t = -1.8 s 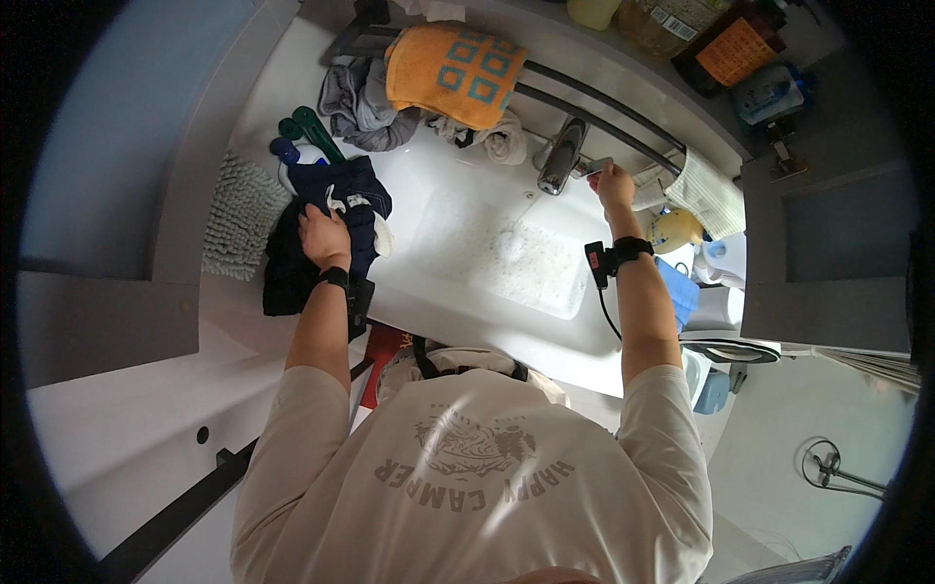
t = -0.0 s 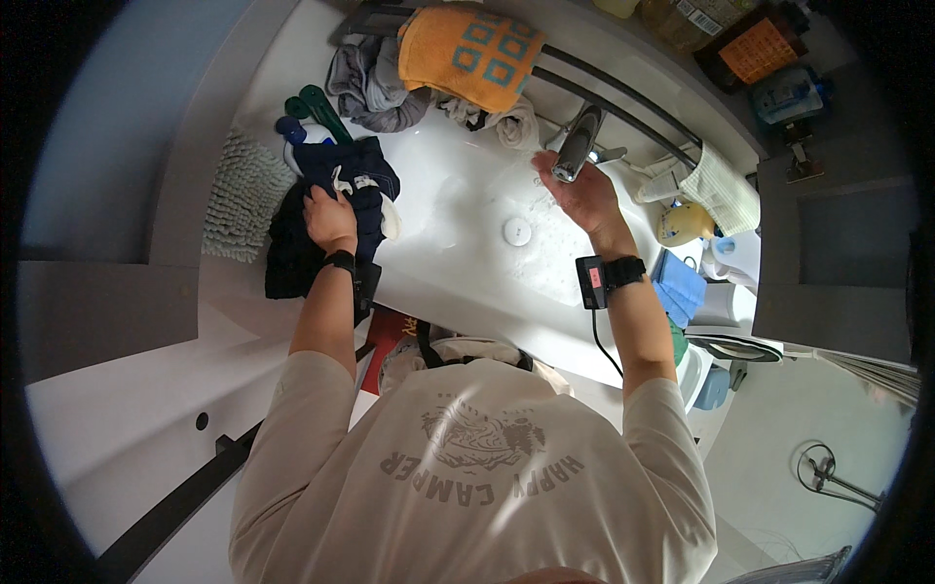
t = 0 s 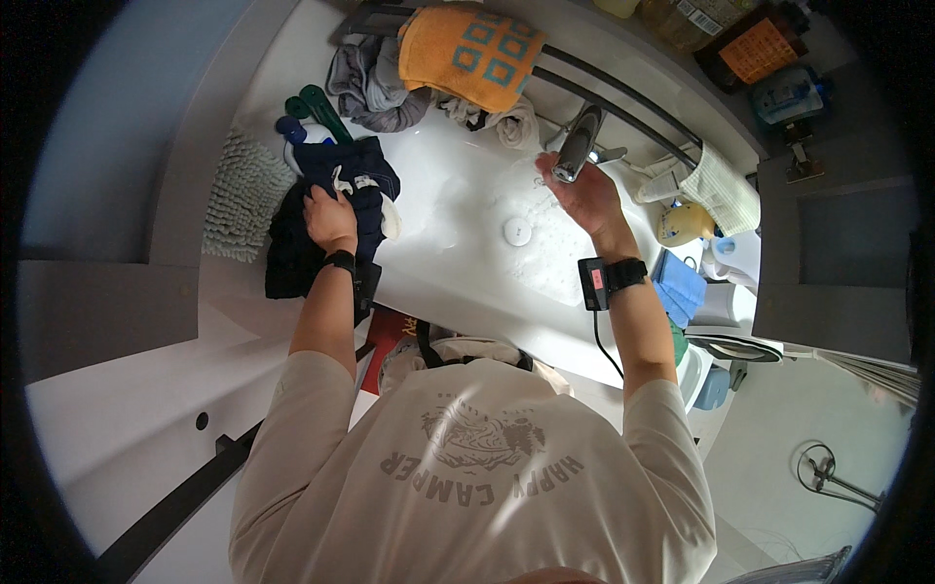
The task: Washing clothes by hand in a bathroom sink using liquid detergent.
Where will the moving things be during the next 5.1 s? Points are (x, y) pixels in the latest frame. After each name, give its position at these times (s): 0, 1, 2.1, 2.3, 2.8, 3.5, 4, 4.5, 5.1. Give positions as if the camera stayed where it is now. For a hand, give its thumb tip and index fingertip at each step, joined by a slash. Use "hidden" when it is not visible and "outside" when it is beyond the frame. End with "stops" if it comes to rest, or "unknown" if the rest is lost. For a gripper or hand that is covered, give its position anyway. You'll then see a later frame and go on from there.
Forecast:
navy shirt with white collar: (356, 181) (357, 184) (413, 199) (506, 236) (582, 326) stops
left hand: (336, 189)/(319, 193) (336, 191)/(320, 196) (411, 172)/(389, 171) (506, 200)/(496, 199) (538, 163)/(552, 177) (557, 212)/(554, 230) (551, 175)/(574, 186) (583, 202)/(597, 221) (549, 206)/(556, 225)
right hand: (582, 163)/(555, 155) (542, 152)/(506, 169) (520, 225)/(510, 220) (522, 225)/(503, 225) (596, 333)/(601, 322) stops

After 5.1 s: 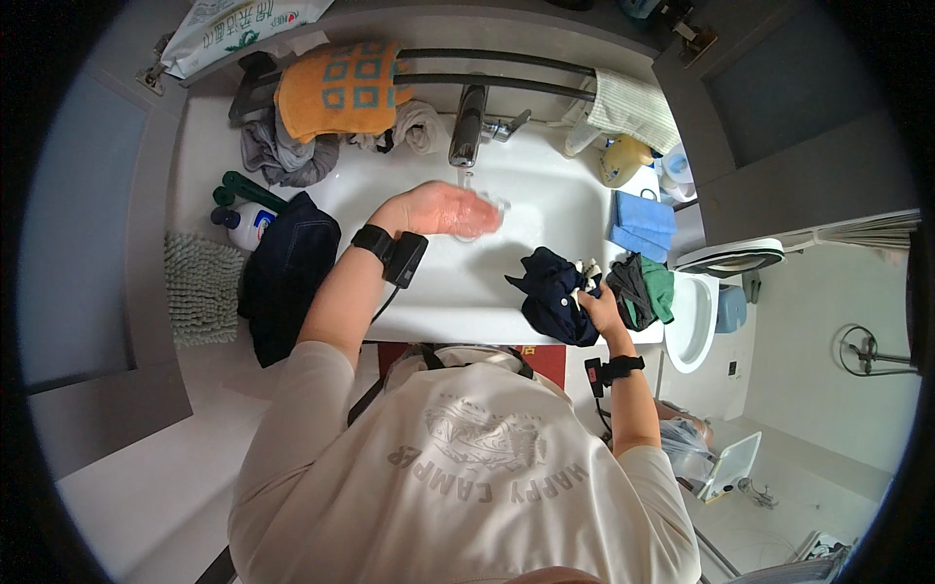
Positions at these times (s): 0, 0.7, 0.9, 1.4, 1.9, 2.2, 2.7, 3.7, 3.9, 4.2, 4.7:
navy shirt with white collar: (557, 296) (451, 241) (402, 238) (359, 264) (403, 234) (478, 209) (404, 253) (406, 268) stops
left hand: (472, 195)/(487, 210) (441, 224)/(449, 216) (384, 230)/(387, 216) (341, 262)/(331, 247) (390, 222)/(385, 209) (461, 195)/(456, 179) (392, 248)/(379, 233) (393, 269)/(378, 253) stops
right hand: (577, 293)/(578, 288) (455, 220)/(455, 214) (463, 180)/(454, 189) (443, 179)/(435, 205) (515, 159)/(485, 168) (557, 214)/(548, 218) (486, 257)/(478, 237) (480, 256)/(468, 238) (476, 250)/(469, 236) stops

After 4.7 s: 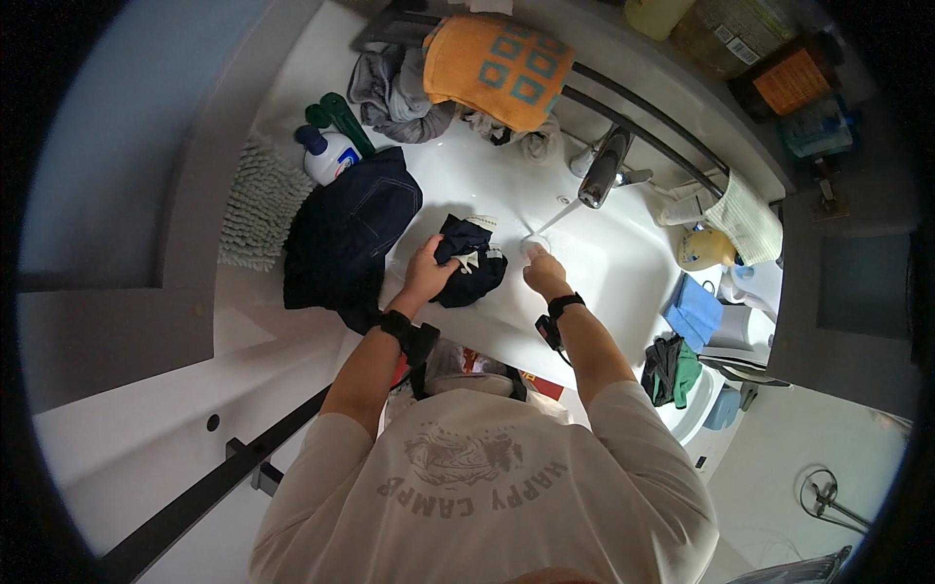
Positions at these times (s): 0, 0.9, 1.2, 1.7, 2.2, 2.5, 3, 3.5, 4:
navy shirt with white collar: (469, 263) (471, 261) (513, 241) (543, 245) (545, 251) (548, 261) (551, 256) (543, 251) (540, 250)
left hand: (456, 259)/(444, 238) (459, 261)/(448, 238) (506, 237)/(497, 213) (521, 235)/(515, 215) (548, 212)/(541, 220) (546, 220)/(551, 222) (496, 250)/(502, 234) (533, 195)/(531, 199) (537, 222)/(534, 205)
right hand: (532, 269)/(532, 254) (528, 261)/(544, 243) (541, 222)/(525, 228) (586, 227)/(582, 224) (569, 247)/(591, 221) (571, 249)/(574, 231) (569, 296)/(575, 278) (540, 224)/(537, 217) (593, 203)/(583, 206)

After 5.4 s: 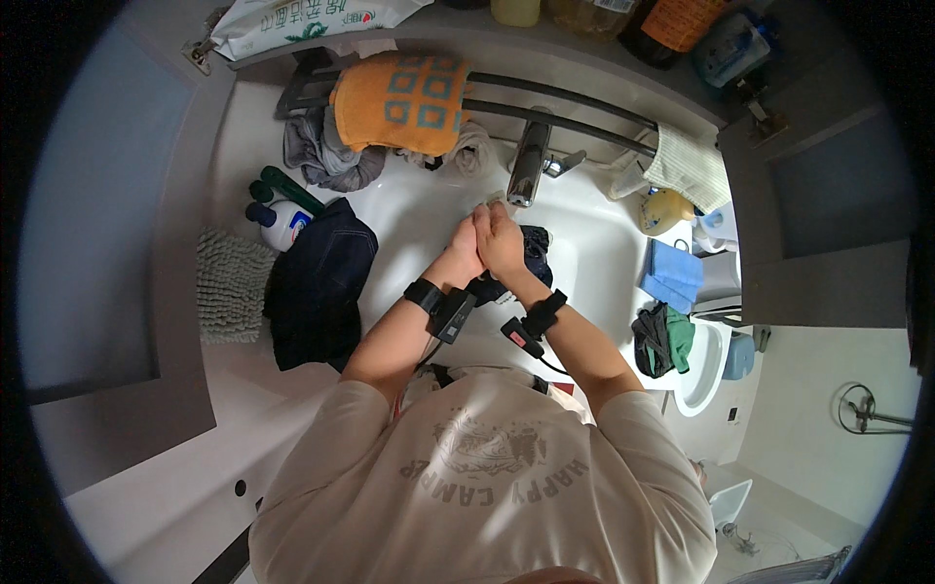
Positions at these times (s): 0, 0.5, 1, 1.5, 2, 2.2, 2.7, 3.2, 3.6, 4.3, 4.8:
navy shirt with white collar: (514, 263) (503, 265) (523, 253) (518, 247) (515, 266) (508, 269) (507, 264) (532, 247) (538, 254) (546, 246) (539, 246)
left hand: (486, 206)/(506, 208) (497, 202)/(507, 204) (495, 246)/(488, 242) (468, 191)/(468, 190) (502, 207)/(512, 209) (515, 215)/(529, 219) (512, 217)/(512, 218) (497, 213)/(501, 217) (512, 227)/(494, 227) (501, 189)/(506, 184) (493, 185)/(503, 180)
right hand: (487, 207)/(493, 213) (512, 215)/(509, 216) (570, 203)/(559, 199) (589, 218)/(579, 217) (525, 218)/(518, 212) (519, 208)/(527, 210) (518, 224)/(523, 230) (601, 198)/(596, 201) (631, 214)/(623, 222) (645, 217)/(637, 220) (633, 220)/(623, 218)

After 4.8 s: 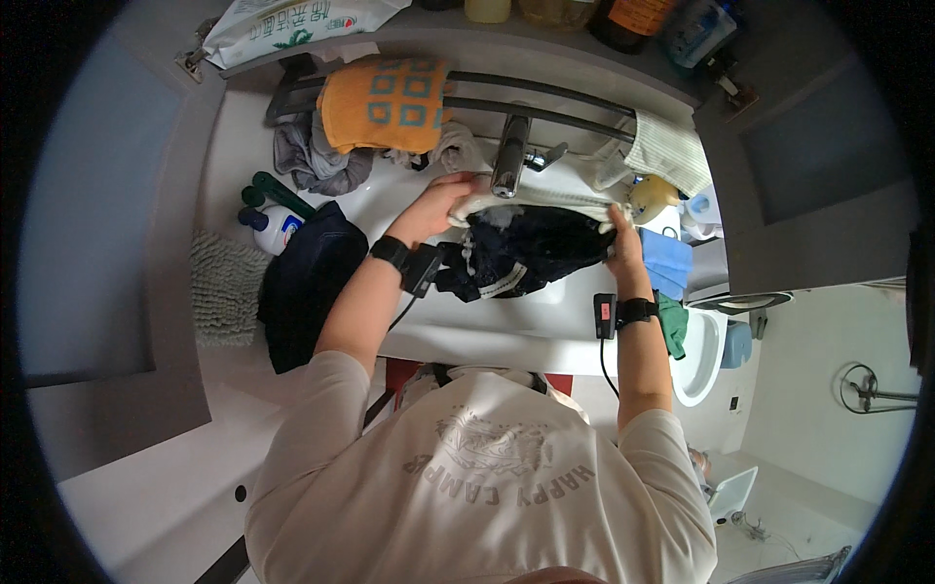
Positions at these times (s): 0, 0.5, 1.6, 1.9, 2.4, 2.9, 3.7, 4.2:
navy shirt with white collar: (523, 239) (451, 222) (497, 258) (485, 267) (495, 265) (481, 269) (434, 269) (463, 275)
yellow detergent bottle: (653, 196) (653, 196) (653, 196) (653, 196) (653, 196) (654, 194) (454, 251) (514, 223)
left hand: (474, 182)/(483, 177) (350, 122)/(365, 121) (407, 237)/(408, 237) (423, 305)/(417, 306) (411, 288)/(413, 282) (412, 308)/(412, 297) (405, 296)/(412, 297) (405, 291)/(420, 294)
right hand: (614, 207)/(605, 207) (546, 202)/(541, 202) (588, 235)/(595, 235) (565, 297)/(562, 281) (631, 220)/(615, 219) (660, 185)/(651, 182) (484, 252)/(483, 233) (537, 228)/(545, 205)

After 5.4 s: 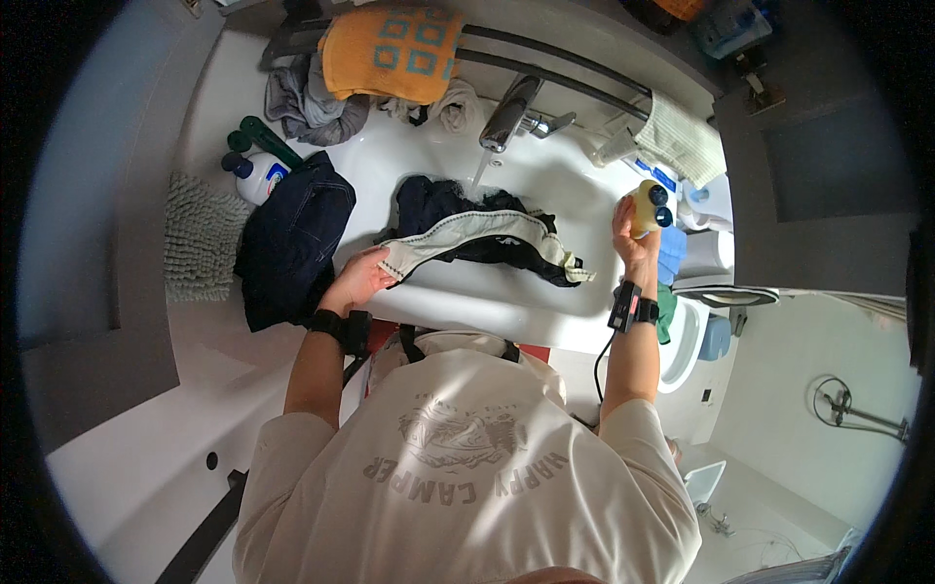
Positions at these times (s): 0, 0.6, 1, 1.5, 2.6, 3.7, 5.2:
navy shirt with white collar: (479, 232) (479, 231) (473, 225) (485, 229) (504, 231) (498, 227) (473, 218)
yellow detergent bottle: (649, 209) (653, 182) stops
left hand: (385, 251)/(397, 253) (409, 226)/(422, 224) (442, 179)/(461, 180) (462, 156)/(478, 165) (447, 179)/(475, 176) (452, 167)/(485, 168) (448, 157)/(445, 177)
right hand: (652, 205)/(633, 199) (643, 193)/(628, 178) (481, 193)/(471, 205) (497, 172)/(490, 180) (461, 183)/(461, 195) (465, 163)/(469, 168) (504, 185)/(503, 198)

